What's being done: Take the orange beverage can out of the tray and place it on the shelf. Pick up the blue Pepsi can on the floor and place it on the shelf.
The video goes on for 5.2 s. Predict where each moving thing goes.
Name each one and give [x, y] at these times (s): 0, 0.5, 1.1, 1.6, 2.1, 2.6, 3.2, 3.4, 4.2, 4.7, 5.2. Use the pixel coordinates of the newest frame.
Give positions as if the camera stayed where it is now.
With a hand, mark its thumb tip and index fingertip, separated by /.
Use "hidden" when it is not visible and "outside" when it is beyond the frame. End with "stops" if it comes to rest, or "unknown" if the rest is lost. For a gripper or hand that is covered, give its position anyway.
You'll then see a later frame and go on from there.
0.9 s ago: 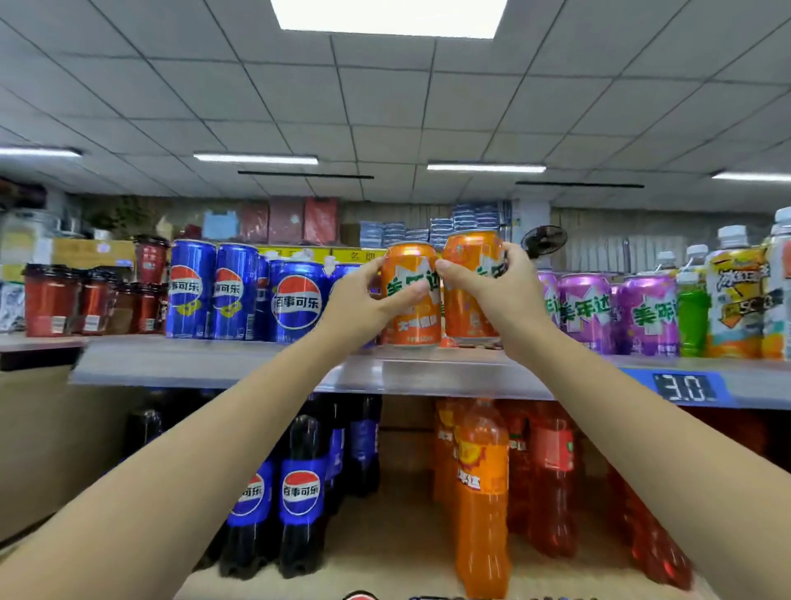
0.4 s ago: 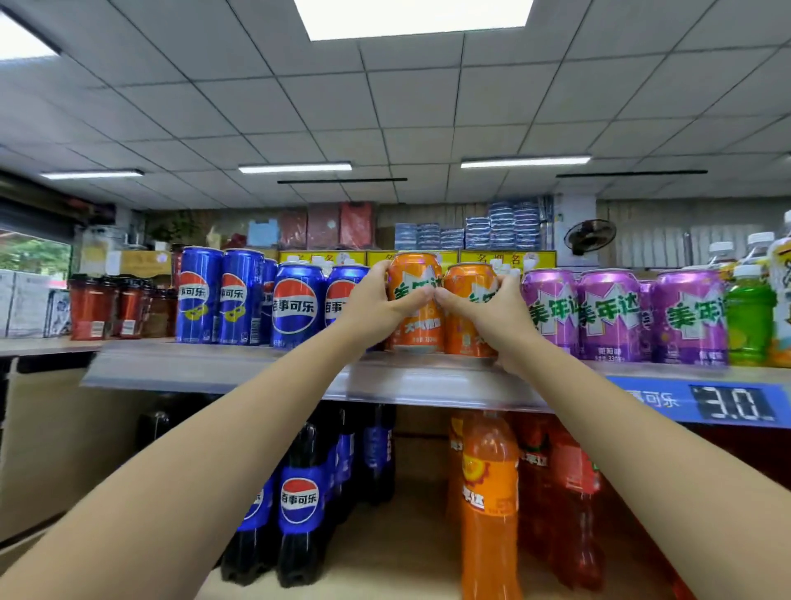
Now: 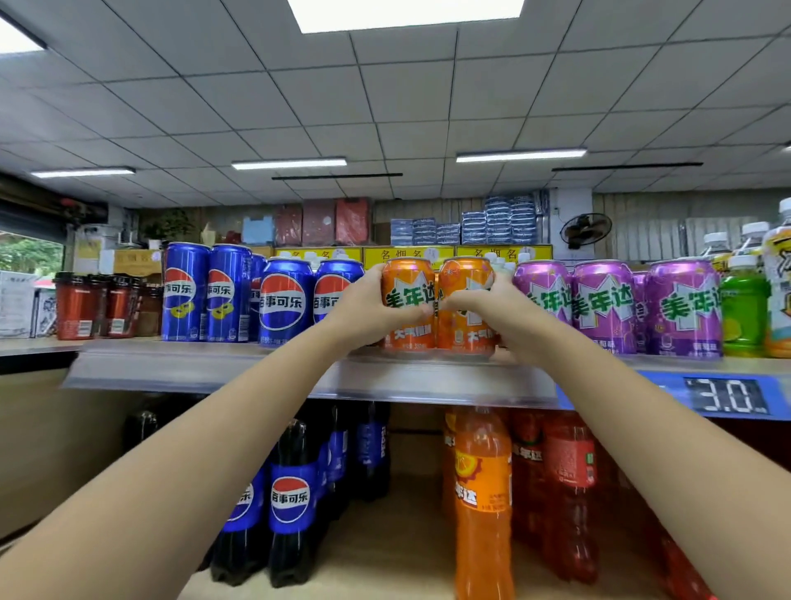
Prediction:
orange Mirinda can: [409, 304] [402, 305] [399, 303] [386, 302] stops
orange Mirinda can: [466, 306] [456, 304] [450, 301] [438, 302] stops
left hand: [432, 309]/[401, 274] [421, 311]/[379, 267] [415, 313]/[379, 297] [387, 598]/[401, 584] unknown
right hand: [439, 311]/[480, 278] [425, 330]/[487, 276] [418, 323]/[480, 279] [478, 584]/[495, 587] unknown

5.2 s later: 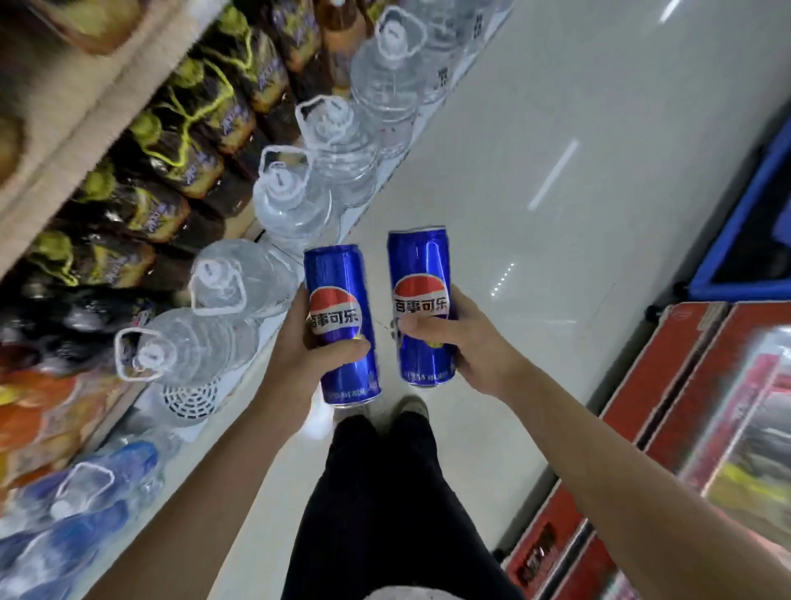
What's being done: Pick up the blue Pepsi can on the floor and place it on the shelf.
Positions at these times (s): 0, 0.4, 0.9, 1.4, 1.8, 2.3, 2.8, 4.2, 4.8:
slim blue Pepsi can: [341, 325] outside hidden hidden hidden hidden hidden hidden hidden
slim blue Pepsi can: [423, 306] outside hidden hidden hidden hidden hidden hidden hidden
left hand: [362, 357]/[343, 289] outside/[68, 470] unknown
right hand: [400, 332]/[400, 303] outside/[293, 490] unknown

